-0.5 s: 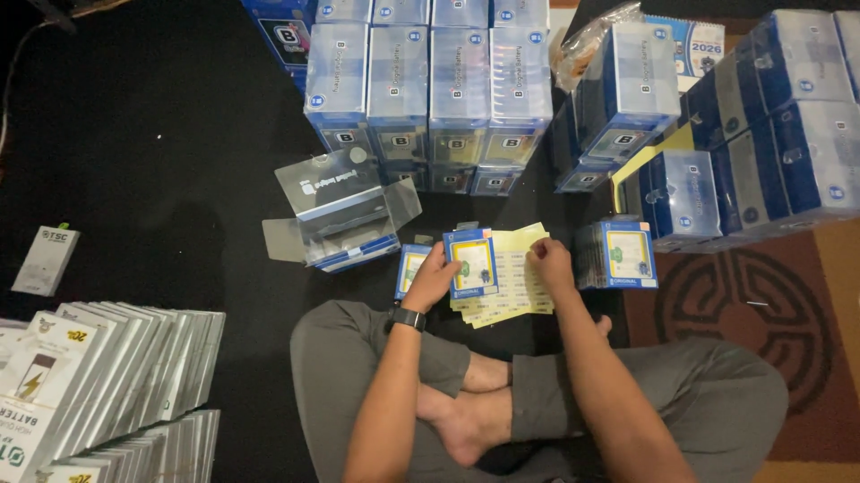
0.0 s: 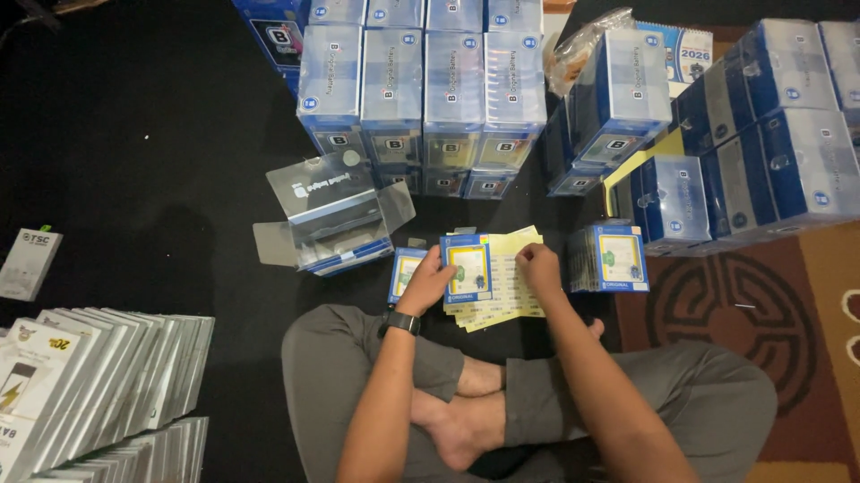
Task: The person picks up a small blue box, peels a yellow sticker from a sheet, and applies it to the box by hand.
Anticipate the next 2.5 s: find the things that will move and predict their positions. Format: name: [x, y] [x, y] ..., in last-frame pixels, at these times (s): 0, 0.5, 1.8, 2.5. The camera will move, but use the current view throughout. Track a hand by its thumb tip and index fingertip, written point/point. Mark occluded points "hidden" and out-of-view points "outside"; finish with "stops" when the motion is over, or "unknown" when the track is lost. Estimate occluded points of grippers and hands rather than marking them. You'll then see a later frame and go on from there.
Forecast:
small blue box with yellow-framed window: [466, 268] [463, 268] [482, 283] [480, 283]
small sticker label: hidden [514, 265] [488, 281] hidden
left hand: [454, 272]/[456, 249] [452, 273]/[455, 250] [476, 287]/[476, 266] [472, 286]/[473, 266]
right hand: [518, 258]/[520, 255] [515, 264]/[518, 264] [484, 282]/[507, 280] [500, 272]/[519, 262]

